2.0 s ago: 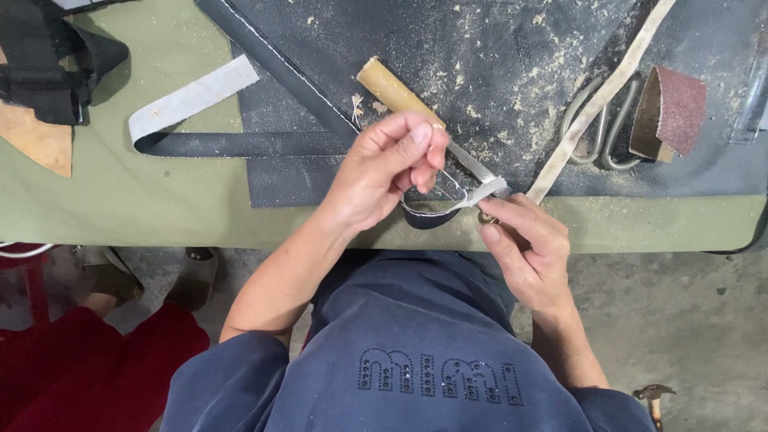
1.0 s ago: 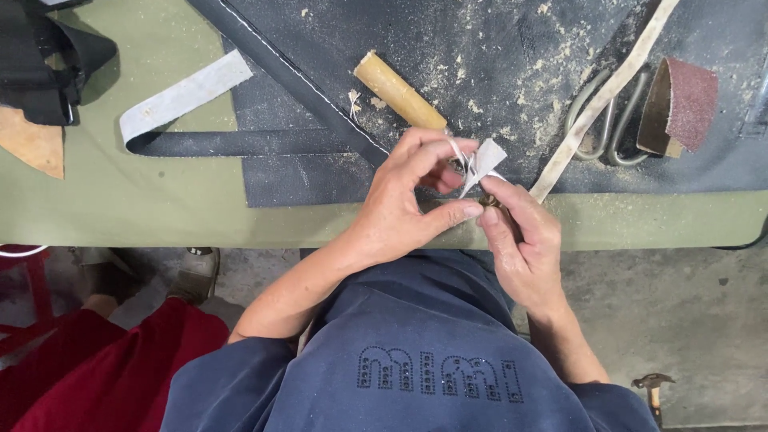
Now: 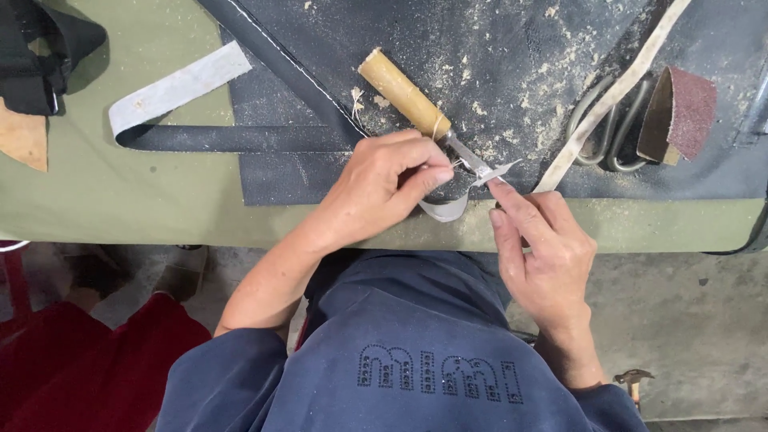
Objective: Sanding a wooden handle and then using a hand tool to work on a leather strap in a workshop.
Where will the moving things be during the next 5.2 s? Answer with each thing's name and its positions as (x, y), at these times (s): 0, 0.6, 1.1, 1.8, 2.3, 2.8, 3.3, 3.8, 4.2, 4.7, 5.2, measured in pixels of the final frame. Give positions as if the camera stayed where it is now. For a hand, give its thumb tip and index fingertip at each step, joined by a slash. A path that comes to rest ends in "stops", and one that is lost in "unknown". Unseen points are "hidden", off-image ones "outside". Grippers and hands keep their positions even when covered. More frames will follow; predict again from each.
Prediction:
black leather strap with white stitching: (451, 209) (455, 201) (476, 171) (453, 150) (476, 162) (474, 166) (464, 167) (468, 146) (451, 136) (464, 167) (491, 207)
wooden-handled stitching awl: (500, 206) (508, 201) (499, 200) (480, 197) (478, 204) (481, 215) (483, 215) (483, 217) (494, 219) (543, 204) (534, 189)
white thread: (458, 164) (462, 169) (461, 162) (449, 166) (433, 150) (430, 146) (465, 173) (451, 121) (460, 158) (456, 182) (490, 210)
left hand: (450, 171)/(445, 179) (444, 174)/(446, 184) (475, 200)/(476, 166) (455, 167)/(468, 153) (445, 156)/(451, 141) (449, 156)/(451, 149) (482, 175)/(486, 156) (466, 149)/(458, 163) (447, 129)/(451, 146) (459, 145)/(460, 155) (471, 181)/(496, 171)
right hand: (499, 208)/(494, 184) (503, 203)/(494, 179) (504, 210)/(495, 179) (489, 208)/(473, 175) (480, 215)/(468, 175) (489, 222)/(471, 183) (485, 225)/(475, 185) (485, 223)/(471, 181) (502, 228)/(488, 187) (526, 209)/(521, 179) (496, 202)/(501, 199)

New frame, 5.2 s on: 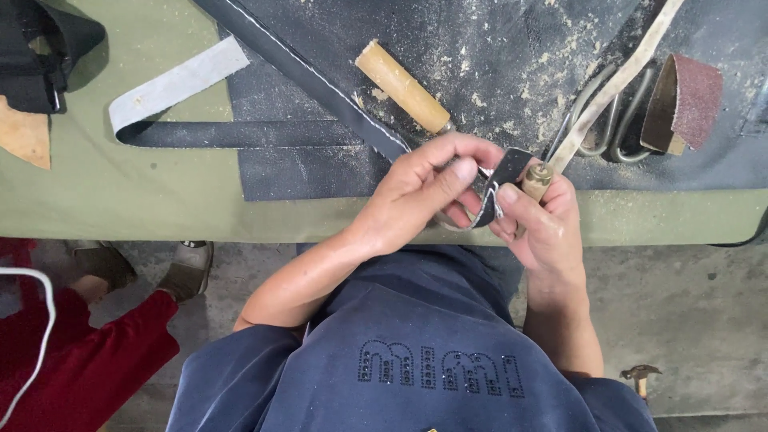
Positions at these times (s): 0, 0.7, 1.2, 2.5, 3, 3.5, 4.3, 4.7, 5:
black leather strap with white stitching: (494, 194) (506, 198) (498, 195) (480, 165) (479, 165) (481, 168) (484, 173) (459, 173) (446, 192)
wooden-handled stitching awl: (539, 176) (541, 171) (546, 170) (520, 215) (511, 212) (504, 213) (507, 217) (588, 221) (756, 249)
white thread: (493, 198) (494, 183) (495, 176) (480, 170) (479, 161) (481, 163) (486, 172) (507, 163) (446, 190)
left hand: (473, 167)/(499, 157) (500, 192)/(509, 166) (479, 164)/(489, 160) (463, 165)/(466, 165) (463, 171)/(467, 170) (467, 171)/(471, 171) (468, 175)/(472, 175) (444, 172)/(441, 179) (431, 188)/(431, 192)
right hand: (499, 191)/(504, 188) (513, 186)/(518, 163) (515, 185)/(524, 177) (523, 214)/(512, 195) (519, 213)/(507, 193) (519, 213)/(499, 194) (528, 216)/(502, 200) (627, 200)/(595, 190) outside

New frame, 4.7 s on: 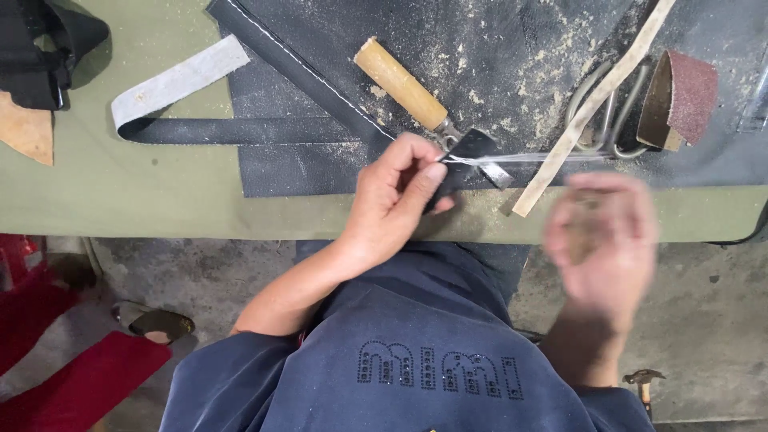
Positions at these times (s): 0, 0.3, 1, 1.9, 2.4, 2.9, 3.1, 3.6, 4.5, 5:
black leather strap with white stitching: (456, 168) (443, 187) (465, 227) (464, 217) (465, 214) (463, 190) (464, 180) (464, 178) (467, 209) (461, 213)
wooden-handled stitching awl: (584, 216) (754, 247) (531, 197) (526, 200) (550, 163) (529, 210) (551, 207) (544, 205) (528, 214) (528, 216)
white thread: (504, 158) (443, 184) (468, 225) (464, 215) (477, 186) (475, 178) (479, 179) (475, 178) (474, 190) (465, 187)
left hand: (441, 167)/(438, 174) (429, 182)/(429, 187) (455, 214)/(457, 220) (453, 207)/(459, 212) (450, 200)/(460, 211) (456, 181)/(470, 181) (450, 177)/(464, 178) (449, 176)/(461, 176) (472, 178)/(475, 181) (462, 157)/(461, 170)
right hand: (622, 195)/(591, 186) outside (481, 208)/(482, 211) (477, 213)/(473, 206) (520, 145)/(519, 136) (489, 176)/(490, 173) (508, 175)/(502, 175) (499, 187)/(494, 194) (492, 181)/(493, 187) (482, 202)/(482, 213)

